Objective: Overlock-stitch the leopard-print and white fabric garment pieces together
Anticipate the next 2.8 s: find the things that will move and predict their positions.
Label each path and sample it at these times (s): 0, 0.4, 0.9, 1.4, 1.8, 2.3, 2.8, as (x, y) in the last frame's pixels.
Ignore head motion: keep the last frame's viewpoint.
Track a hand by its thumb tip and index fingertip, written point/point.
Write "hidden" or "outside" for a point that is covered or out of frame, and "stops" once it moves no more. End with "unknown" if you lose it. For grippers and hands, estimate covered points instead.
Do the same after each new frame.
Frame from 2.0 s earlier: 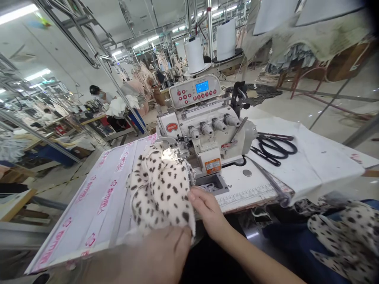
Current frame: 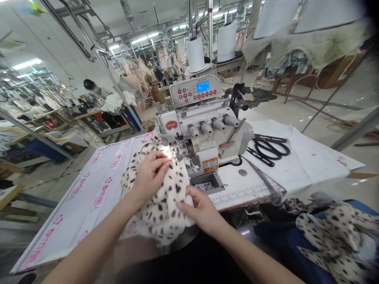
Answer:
leopard-print and white garment piece: (161, 194) (160, 196) (152, 219) (160, 223) (155, 235) (153, 243) (145, 243)
left hand: (167, 166)/(173, 163) (171, 264)/(169, 255) (123, 277)/(137, 271) (159, 282)/(169, 273) outside outside outside
right hand: (178, 206)/(183, 203) (186, 246)/(193, 206) (172, 283)/(173, 246) outside outside outside outside

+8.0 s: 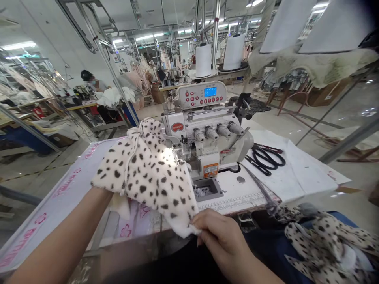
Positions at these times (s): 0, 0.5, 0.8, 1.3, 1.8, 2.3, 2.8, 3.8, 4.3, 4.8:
leopard-print and white garment piece: (151, 172) (145, 159) (147, 154) (145, 158) (145, 158) (139, 151) (138, 147) (141, 206) (140, 209) (145, 208)
white fabric trimmings: hidden hidden hidden hidden hidden (189, 177) (194, 190) (191, 193) outside hidden
right hand: (203, 227)/(195, 237) (191, 197)/(187, 203) (185, 180)/(184, 184) (186, 178)/(183, 179) (189, 180)/(183, 184) (195, 183)/(188, 176) (208, 189)/(203, 187) (192, 195)/(188, 192) outside unknown

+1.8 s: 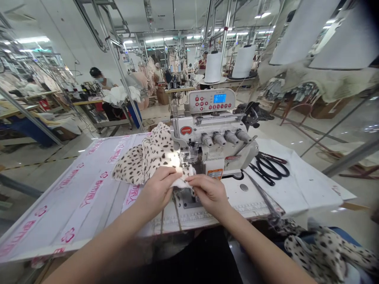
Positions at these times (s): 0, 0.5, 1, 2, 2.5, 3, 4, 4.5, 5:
leopard-print and white garment piece: (153, 158) (146, 151) (145, 147) (145, 207) (144, 209) (149, 208) (158, 238) (151, 239) (148, 241)
white fabric trimmings: hidden (194, 180) (198, 194) (195, 196) outside hidden hidden hidden hidden
left hand: (171, 183)/(184, 175) (172, 163)/(177, 168) (167, 154)/(172, 155) (164, 173)/(170, 165) (163, 178)/(169, 169) (161, 176)/(167, 166) (149, 203)/(146, 201) (169, 217)/(172, 212) (164, 213)/(162, 217)
right hand: (195, 184)/(189, 187) (200, 187)/(193, 179) (212, 194)/(207, 191) (195, 199)/(191, 195) outside unknown

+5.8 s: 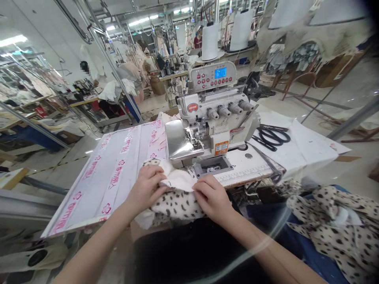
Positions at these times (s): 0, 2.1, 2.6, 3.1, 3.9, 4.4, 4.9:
leopard-print and white garment piece: (171, 197) (177, 174) (180, 172) (185, 177) (184, 174) (182, 173) (178, 170)
left hand: (166, 185)/(166, 181) (184, 130)/(184, 129) (180, 125)/(177, 128) (189, 145)/(194, 145) (188, 142)/(192, 142) (187, 138)/(187, 142) (184, 133)/(186, 137)
right hand: (197, 189)/(192, 192) (202, 146)/(198, 147) (208, 152)/(205, 151) (203, 163)/(210, 170) (202, 160)/(210, 166) (202, 161)/(204, 168) (201, 161)/(201, 166)

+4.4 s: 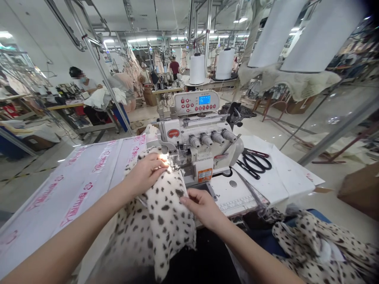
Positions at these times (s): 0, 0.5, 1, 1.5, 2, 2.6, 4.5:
leopard-print and white garment piece: (155, 213) (152, 208) (149, 205) (150, 201) (147, 197) (146, 169) outside
left hand: (167, 167)/(167, 170) (164, 160)/(167, 163) (163, 154)/(167, 155) (179, 277)/(184, 238) (148, 221)/(163, 206) (145, 182)/(164, 174) outside
right hand: (180, 198)/(183, 205) (179, 198)/(180, 203) (181, 219)/(182, 207) (189, 255)/(179, 254) (195, 249)/(181, 244) (190, 198)/(178, 198) (95, 275)/(97, 262)

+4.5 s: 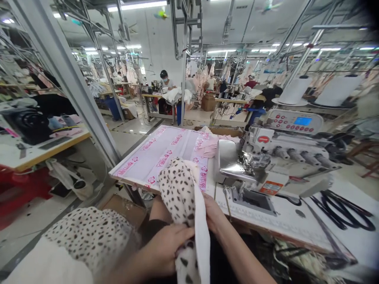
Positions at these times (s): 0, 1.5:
left hand: (195, 257)/(207, 232) (186, 178)/(187, 179)
right hand: (191, 196)/(189, 192) (177, 216)/(178, 215)

